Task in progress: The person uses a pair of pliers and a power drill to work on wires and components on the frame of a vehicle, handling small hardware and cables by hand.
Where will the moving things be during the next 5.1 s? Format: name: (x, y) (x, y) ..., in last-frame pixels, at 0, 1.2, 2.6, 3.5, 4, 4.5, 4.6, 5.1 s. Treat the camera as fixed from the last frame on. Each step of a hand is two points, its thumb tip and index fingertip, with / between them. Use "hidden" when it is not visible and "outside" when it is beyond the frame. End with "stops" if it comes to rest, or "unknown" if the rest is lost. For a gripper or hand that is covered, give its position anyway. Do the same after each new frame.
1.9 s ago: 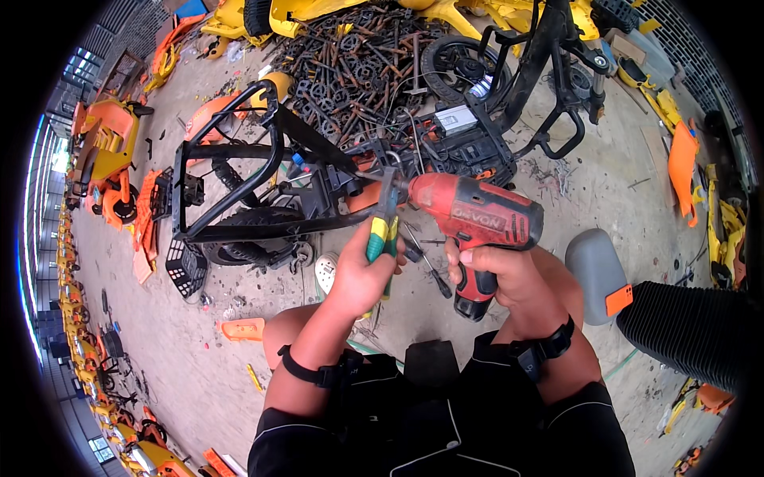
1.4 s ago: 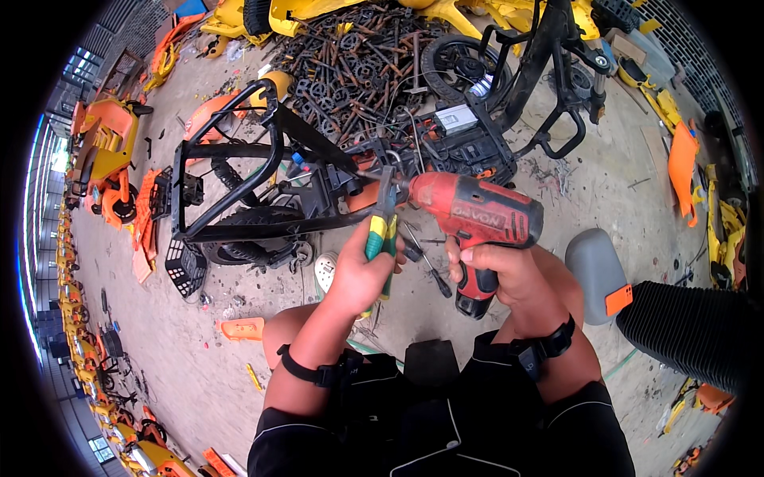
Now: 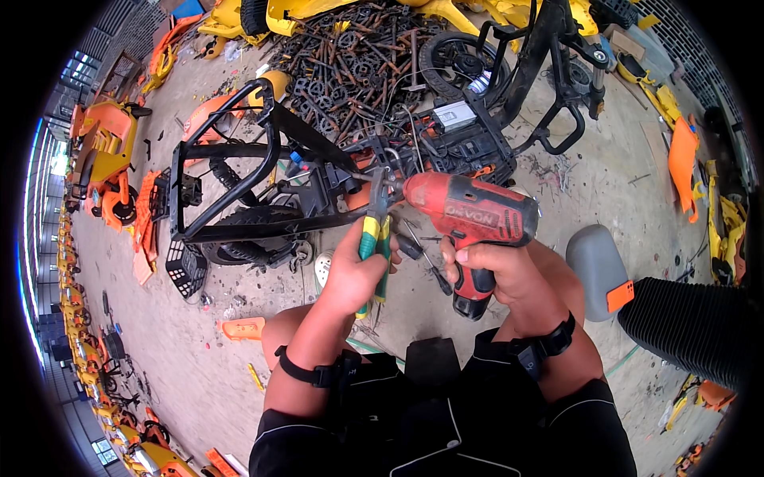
red cordless power drill: hidden (471, 216) (489, 219) (475, 220) (474, 221) (474, 224) (473, 226) (468, 226)
left hand: (379, 260)/(389, 225) (387, 265)/(395, 223) (371, 272)/(395, 198) (376, 264)/(384, 208) (377, 260)/(388, 216) stops

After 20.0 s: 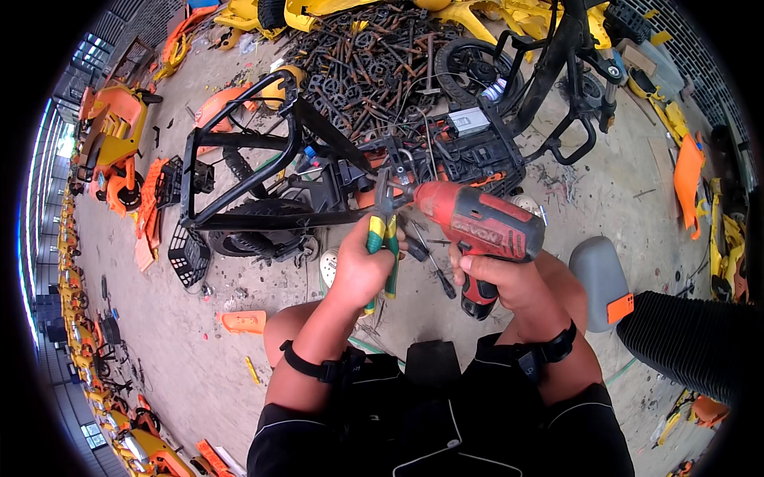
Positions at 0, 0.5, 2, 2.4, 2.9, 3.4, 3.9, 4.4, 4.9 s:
green and yellow pliers: (383, 225) (385, 226) (399, 220) (399, 219) (398, 222) (389, 226) stops
left hand: (386, 257)/(396, 219) (389, 256)/(398, 220) (403, 247)/(409, 215) (404, 247)/(410, 217) (403, 249)/(407, 220) (394, 255)/(402, 223) stops

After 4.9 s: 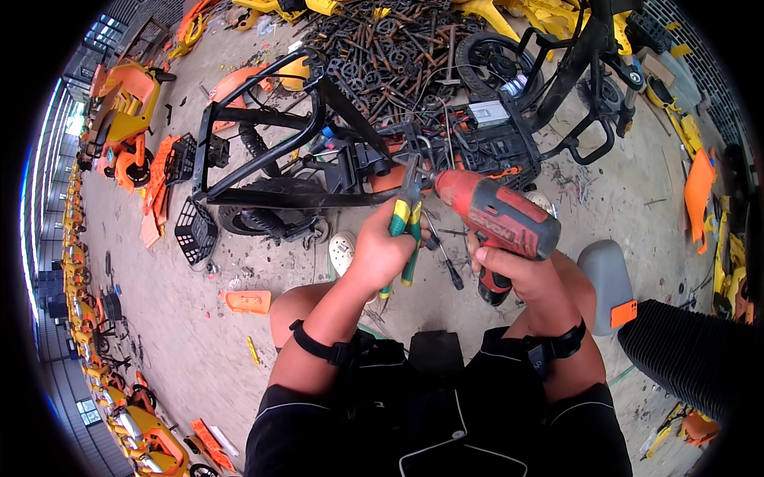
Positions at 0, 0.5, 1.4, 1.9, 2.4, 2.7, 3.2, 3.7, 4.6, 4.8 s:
green and yellow pliers: (407, 210) (407, 210) (407, 212) (408, 212) (408, 214) (408, 215) (413, 204) (397, 195) stops
red cordless power drill: (498, 221) (497, 221) (496, 222) (495, 222) (492, 219) (491, 216) (496, 213) (547, 213) (520, 251) (522, 250)
left hand: (407, 242)/(419, 207) (408, 243)/(418, 206) (411, 240)/(420, 213) (412, 241)/(423, 213) (411, 244)/(421, 215) (406, 245)/(421, 208) (405, 252)/(423, 208) (389, 259)/(409, 190) (391, 263)/(406, 183) (390, 263)/(402, 184)
right hand: (482, 254)/(473, 221) (481, 255)/(471, 221) (478, 255)/(472, 218) (480, 252)/(472, 221) (477, 250)/(467, 222) (478, 249)/(467, 219) (481, 241)/(476, 196) (543, 257)/(512, 193) (503, 287)/(494, 239) (500, 287)/(496, 243)

